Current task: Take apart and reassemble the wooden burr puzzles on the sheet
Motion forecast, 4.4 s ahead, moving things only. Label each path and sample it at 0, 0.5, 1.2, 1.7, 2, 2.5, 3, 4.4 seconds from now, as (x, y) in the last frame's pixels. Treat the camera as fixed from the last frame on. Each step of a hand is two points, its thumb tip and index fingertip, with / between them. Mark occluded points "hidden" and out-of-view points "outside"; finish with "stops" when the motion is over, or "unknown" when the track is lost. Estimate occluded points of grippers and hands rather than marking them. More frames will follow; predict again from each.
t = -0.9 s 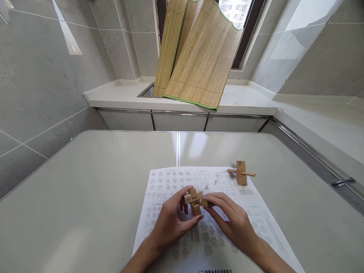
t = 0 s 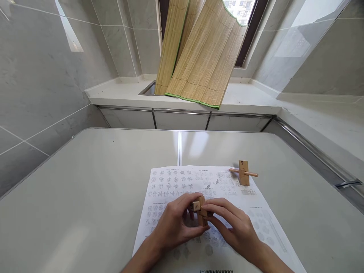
flat notched wooden slat marked 3: (244, 172) (244, 172) (244, 172) (244, 172) (244, 172) (244, 172) (243, 172) (211, 188)
flat wooden slat with closed slot: (249, 174) (249, 174) (249, 174) (249, 174) (249, 174) (249, 174) (249, 174) (224, 187)
notched wooden block: (206, 214) (205, 212) (221, 181) (226, 175) stops
C-shaped wooden block: (197, 206) (195, 209) (218, 178) (223, 172) stops
narrow-waisted wooden key block: (202, 218) (201, 200) (224, 176) (230, 172) stops
left hand: (207, 227)/(206, 202) (207, 228)/(205, 195) (200, 207)/(193, 186) (199, 203)/(195, 192) (196, 198)/(194, 209) (195, 197)/(194, 207) (195, 197)/(195, 208) (199, 207)/(193, 189)
right hand: (212, 216)/(201, 209) (210, 206)/(207, 215) (222, 179)/(223, 192) (223, 180)/(222, 187) (222, 183)/(228, 208) (237, 179)/(244, 202) (262, 172)/(258, 183) (228, 191)/(233, 195)

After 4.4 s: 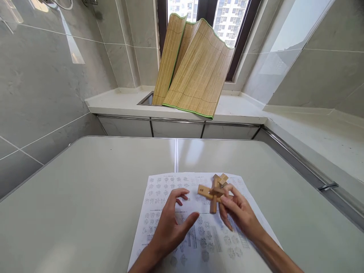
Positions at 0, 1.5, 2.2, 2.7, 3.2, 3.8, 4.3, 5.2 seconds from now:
flat notched wooden slat marked 3: (207, 193) (191, 212) (192, 215) (193, 215) (209, 214) (192, 215) (191, 217) (195, 210)
flat wooden slat with side notch: (214, 197) (201, 210) (202, 214) (203, 214) (201, 217) (204, 216) (203, 216) (211, 205)
flat wooden slat with closed slot: (219, 191) (201, 208) (202, 211) (204, 212) (201, 211) (201, 210) (200, 212) (188, 209)
left hand: (196, 212)/(190, 195) (202, 238)/(196, 199) (204, 242)/(198, 200) (205, 243)/(200, 199) (196, 214)/(207, 213) (201, 237)/(199, 199) (195, 219)/(187, 203) (193, 203)/(191, 214)
right hand: (222, 196)/(227, 200) (203, 207)/(200, 211) (206, 209)/(205, 214) (207, 210)/(207, 215) (206, 210)/(208, 215) (206, 208)/(203, 212) (206, 205)/(206, 210) (203, 225)/(203, 193)

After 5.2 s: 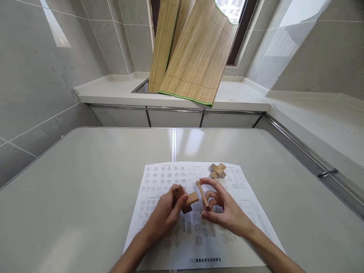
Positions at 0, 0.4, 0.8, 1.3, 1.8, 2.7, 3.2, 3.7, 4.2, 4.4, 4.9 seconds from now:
flat notched wooden slat marked 3: (189, 199) (179, 187) (194, 199) (169, 184) (178, 201) (160, 187) (151, 181) (143, 180) stops
flat wooden slat with side notch: (203, 196) (194, 210) (194, 200) (194, 200) (194, 200) (185, 206) (154, 178) (149, 175) stops
flat wooden slat with closed slot: (182, 199) (185, 190) (201, 202) (207, 195) (204, 201) (191, 200) (158, 174) (156, 170) stops
notched wooden block: (218, 171) (218, 171) (218, 171) (218, 171) (218, 171) (218, 171) (218, 171) (217, 170) (200, 201) (198, 209) (201, 202)
C-shaped wooden block: (215, 168) (215, 168) (215, 168) (215, 168) (215, 168) (215, 168) (215, 168) (214, 167) (195, 197) (193, 203) (195, 210)
narrow-waisted wooden key block: (221, 168) (221, 168) (221, 168) (221, 168) (221, 168) (221, 168) (221, 168) (221, 167) (205, 195) (204, 205) (192, 192)
left hand: (188, 193)/(186, 203) (178, 183)/(185, 187) (194, 196)/(199, 202) (168, 177)/(169, 189) (180, 188)/(178, 195) (195, 215)/(194, 186) (164, 176)/(158, 162) (185, 201)/(190, 197) (200, 223)/(201, 190) (204, 237)/(202, 193) (207, 227)/(198, 190)
right hand: (197, 214)/(199, 183) (193, 222)/(190, 191) (193, 215)/(203, 183) (199, 210)/(207, 178) (202, 223)/(201, 191) (200, 213)/(192, 187) (201, 195)/(197, 193) (224, 168)/(214, 174) (206, 205)/(212, 225) (205, 215)/(208, 237) (197, 203)/(198, 213)

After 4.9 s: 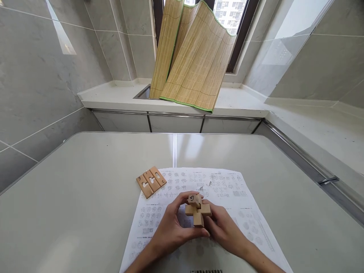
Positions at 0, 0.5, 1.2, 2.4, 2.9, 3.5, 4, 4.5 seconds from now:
notched wooden block: (204, 210) (203, 210) (201, 222) (198, 212) (198, 212) (195, 215) (174, 219) (127, 215)
C-shaped wooden block: (198, 218) (195, 218) (189, 197) (188, 207) (192, 213) (190, 217) (167, 223) (116, 224)
narrow-waisted wooden key block: (195, 200) (193, 200) (185, 207) (211, 204) (207, 217) (202, 215) (181, 219) (133, 212)
left hand: (210, 237)/(201, 198) (208, 236)/(200, 196) (193, 220)/(191, 186) (193, 222)/(192, 196) (199, 233)/(199, 197) (197, 232)/(198, 200) (175, 231)/(177, 202) (135, 220)/(126, 198)
right hand: (199, 212)/(200, 222) (211, 220)/(190, 209) (199, 238)/(193, 213) (215, 188)/(218, 207) (203, 198)/(204, 203) (203, 199)/(200, 202) (202, 202)/(198, 203) (201, 205)/(198, 205)

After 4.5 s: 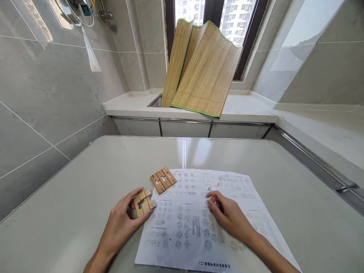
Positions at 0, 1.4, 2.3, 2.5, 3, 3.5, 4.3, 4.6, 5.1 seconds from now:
flat notched wooden slat marked 3: (157, 184) hidden (180, 196) (185, 195) (195, 187) (202, 189) (204, 193) stops
flat wooden slat with side notch: (163, 180) (167, 180) (195, 183) stops
flat wooden slat with closed slot: (169, 176) (172, 176) (205, 189) (206, 190) (208, 189) (216, 189) (213, 186) (208, 189) (211, 188)
notched wooden block: (144, 203) hidden hidden (153, 194) stops
C-shaped wooden block: (138, 206) hidden (148, 196) stops
narrow-waisted wooden key block: (151, 199) hidden hidden hidden (161, 192) stops
left hand: (151, 209)/(143, 190) (171, 185)/(172, 173) (177, 199)/(175, 195) (184, 197)/(180, 195) (193, 186)/(190, 197) (196, 189)/(198, 199) (201, 193)/(205, 201) (202, 193)/(205, 202) (205, 198)/(207, 209)
right hand: (209, 200)/(206, 201) (209, 201)/(206, 201) (210, 205)/(205, 193) (208, 207)/(205, 186) (209, 200)/(206, 189) (215, 194)/(213, 191) (218, 197)/(211, 180) (214, 202)/(206, 182) (218, 200)/(211, 182)

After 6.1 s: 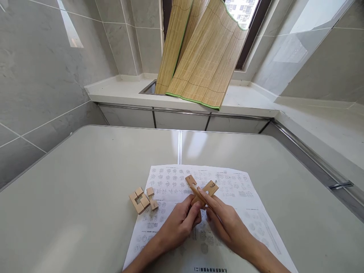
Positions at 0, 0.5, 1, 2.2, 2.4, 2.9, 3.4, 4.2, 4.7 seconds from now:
flat notched wooden slat marked 3: (208, 191) (208, 189) (207, 188) (189, 175) (190, 176) (193, 180) (196, 181) (205, 195) (211, 192)
flat wooden slat with side notch: (192, 183) (192, 183) (192, 183) (199, 197) (200, 199) (205, 197) (215, 197) (208, 211) (214, 205)
flat wooden slat with closed slot: (200, 195) (199, 196) (203, 199) (189, 185) (189, 186) (193, 190) (196, 193) (200, 204) (203, 197)
left hand: (203, 202)/(201, 215) (202, 201)/(204, 211) (202, 199)/(209, 213) (191, 188)/(195, 199) (191, 189)/(194, 201) (197, 193)/(202, 199) (201, 198)/(207, 196) (210, 217)/(209, 234) (205, 210)/(204, 228)
right hand: (210, 210)/(198, 190) (212, 210)/(204, 198) (212, 210)/(206, 198) (204, 207)/(195, 195) (203, 211)/(198, 196) (203, 206)/(206, 182) (219, 208)/(208, 179) (207, 225)/(199, 189) (216, 213)/(203, 187)

